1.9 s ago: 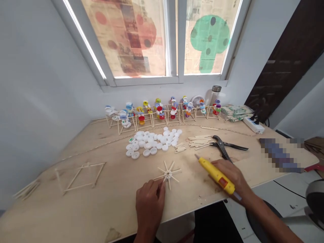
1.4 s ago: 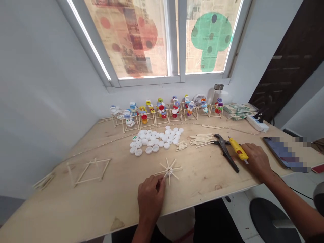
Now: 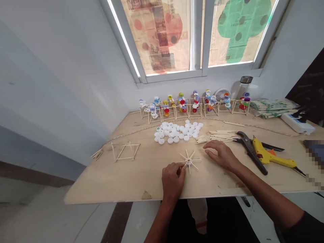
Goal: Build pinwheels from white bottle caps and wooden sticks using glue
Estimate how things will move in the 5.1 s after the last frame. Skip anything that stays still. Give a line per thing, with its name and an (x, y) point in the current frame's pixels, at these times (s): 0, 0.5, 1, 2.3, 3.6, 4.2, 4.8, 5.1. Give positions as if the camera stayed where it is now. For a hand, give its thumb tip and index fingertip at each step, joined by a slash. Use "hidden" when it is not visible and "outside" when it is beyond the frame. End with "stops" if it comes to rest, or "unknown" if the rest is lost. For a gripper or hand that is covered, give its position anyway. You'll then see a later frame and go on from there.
white bottle cap with hole: hidden hidden hidden (173, 151) (196, 156) (187, 158) stops
left hand: (183, 167)/(185, 167) (162, 146)/(164, 146) (160, 145)/(162, 146) (172, 156)/(173, 155) (181, 171)/(183, 166) (180, 169)/(183, 167) stops
right hand: (208, 151)/(204, 149) (204, 144)/(201, 142) (204, 144)/(200, 143) (204, 144)/(201, 143) (199, 160)/(194, 154) (187, 160)/(186, 157) stops

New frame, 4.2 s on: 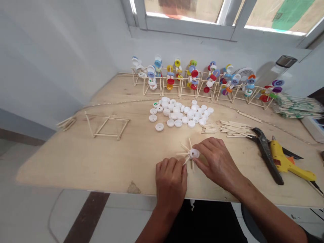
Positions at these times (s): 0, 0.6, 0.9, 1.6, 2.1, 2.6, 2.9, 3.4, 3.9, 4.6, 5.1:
wooden stick spoke wheel: (190, 155) (190, 154) (190, 155) (190, 154) (193, 154) (192, 167) (191, 170) (189, 171) (189, 172) (189, 172) (187, 173)
white bottle cap with hole: (194, 153) (193, 154) (193, 153) (193, 153) (197, 153) (201, 169) (200, 174) (198, 175) (198, 177) (198, 178) (190, 172)
left hand: (183, 165)/(186, 162) (183, 165)/(186, 163) (183, 165)/(186, 163) (183, 165)/(185, 163) (180, 170)/(183, 165) (191, 172)/(193, 159) (188, 173)/(190, 161) (188, 178)/(185, 163) (188, 177)/(186, 165) (188, 176)/(187, 164) (183, 172)/(182, 162)
right hand: (195, 156)/(193, 152) (193, 155)/(193, 153) (193, 155)/(193, 153) (193, 154)/(193, 152) (197, 156)/(195, 151) (203, 175)/(198, 164) (202, 180)/(195, 168) (200, 179)/(195, 174) (201, 181)/(195, 176) (199, 182)/(193, 177) (204, 185)/(197, 173)

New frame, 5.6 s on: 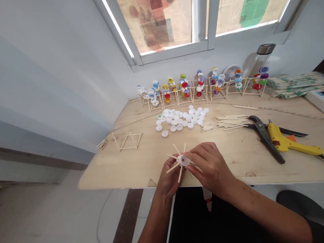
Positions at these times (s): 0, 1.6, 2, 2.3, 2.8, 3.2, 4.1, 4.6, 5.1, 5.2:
wooden stick spoke wheel: (182, 161) (168, 135) (168, 131) (157, 144) (167, 151) (168, 148) (169, 151) (171, 154) stops
white bottle cap with hole: (185, 160) (171, 132) (168, 127) (159, 141) (169, 149) (171, 147) (172, 150) (174, 154) stops
thin wooden stick: hidden hidden hidden hidden hidden hidden (197, 146) (182, 156) stops
left hand: (183, 163)/(182, 156) (168, 140)/(165, 135) (165, 136)/(166, 131) (156, 149)/(157, 143) (166, 155)/(165, 148) (168, 152)/(168, 146) (167, 155)/(167, 147) (170, 158)/(169, 150) stops
right hand: (187, 163)/(185, 161) (158, 220)/(156, 234) (162, 224)/(161, 242) (193, 168)/(188, 173) (239, 133)/(234, 131) (234, 124)/(234, 126) (201, 147)/(200, 150) (184, 156)/(184, 159) (181, 155)/(182, 158) (180, 156)/(182, 158)

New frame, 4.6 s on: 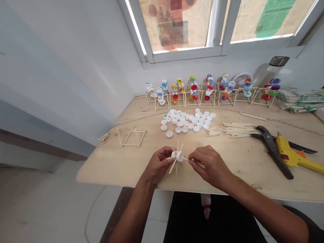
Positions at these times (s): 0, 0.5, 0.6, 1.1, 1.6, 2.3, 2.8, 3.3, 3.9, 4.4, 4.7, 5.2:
wooden stick spoke wheel: (177, 157) (177, 157) (178, 159) (177, 158) (179, 160) (179, 159) (180, 157) (182, 154) (183, 155) (184, 157) (185, 158) (187, 154)
white bottle cap with hole: (180, 157) (181, 157) (182, 158) (181, 157) (182, 159) (182, 158) (184, 157) (186, 154) (187, 155) (187, 157) (189, 158) (190, 154)
thin wooden stick: (188, 159) (188, 159) (188, 160) (191, 161) (188, 160) (182, 159) (181, 157) (183, 153) (183, 154) (185, 157) (185, 158) (186, 153)
left hand: (176, 160)/(175, 152) (176, 162)/(175, 154) (177, 162)/(176, 154) (176, 161)/(175, 153) (177, 163)/(177, 154) (178, 163)/(177, 153) (176, 163)/(177, 150) (177, 164)/(178, 154) (173, 155)/(173, 150) (173, 157)/(172, 159) (171, 158)/(171, 160) (175, 153)/(174, 158)
right hand: (191, 160)/(190, 163) (187, 159)/(188, 161) (186, 159)/(188, 162) (190, 163)/(187, 160) (188, 162)/(186, 164) (191, 163)/(187, 164) (191, 160)/(189, 163) (193, 156)/(191, 159) (193, 157)/(192, 159) (194, 159)/(193, 162) (196, 159)/(194, 163) (197, 154)/(196, 158)

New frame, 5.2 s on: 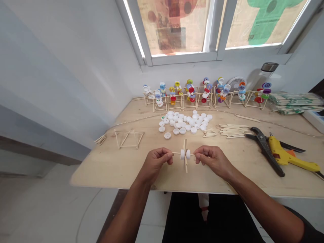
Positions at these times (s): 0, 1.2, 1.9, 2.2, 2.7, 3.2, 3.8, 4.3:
wooden stick spoke wheel: (185, 155) (191, 128) (191, 131) (191, 130) (191, 137) (191, 135) (181, 126) (182, 129)
white bottle cap with hole: (188, 154) (195, 129) (195, 131) (195, 130) (193, 136) (194, 134) (185, 125) (185, 128)
thin wooden stick: (184, 154) (190, 128) (189, 130) (191, 129) (196, 135) (197, 133) (211, 123) (199, 131)
left hand: (174, 154)/(172, 158) (183, 126)/(181, 129) (177, 125)/(177, 130) (180, 127)/(180, 128) (189, 135)/(190, 129) (190, 139)/(190, 133) (179, 126)/(181, 124) (181, 129)/(182, 126)
right hand: (195, 155)/(193, 158) (200, 129)/(198, 132) (199, 131)/(198, 133) (200, 131)/(199, 132) (199, 132)/(198, 135) (200, 131)/(198, 133) (218, 120)/(217, 122) (201, 133)/(197, 131)

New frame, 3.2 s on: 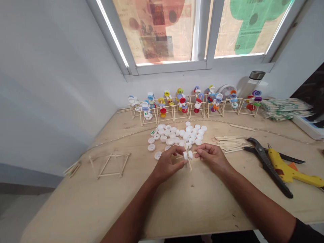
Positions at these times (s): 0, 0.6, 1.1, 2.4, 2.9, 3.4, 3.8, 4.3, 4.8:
wooden stick spoke wheel: (187, 156) (175, 147) (175, 152) (173, 155) (176, 160) (182, 163) (150, 163) (146, 165) hidden
white bottle cap with hole: (190, 155) (179, 146) (178, 151) (177, 155) (179, 161) (186, 164) (154, 163) (145, 163) hidden
thin wooden stick: (194, 153) (208, 140) (196, 150) (210, 140) (212, 143) hidden hidden hidden hidden
left hand: (186, 161)/(185, 154) (172, 149)/(174, 145) (174, 153)/(176, 148) (171, 155)/(174, 149) (176, 160)/(179, 154) (183, 163)/(185, 159) (151, 166)/(152, 159) (142, 170)/(149, 161) (160, 160)/(161, 159)
right hand: (197, 151)/(195, 152) (215, 136)/(214, 137) (198, 154)/(193, 150) (209, 144)/(208, 148) (219, 145)/(217, 143) (209, 147)/(206, 148) (207, 149)/(204, 148) (206, 150)/(202, 150) (206, 151)/(202, 152)

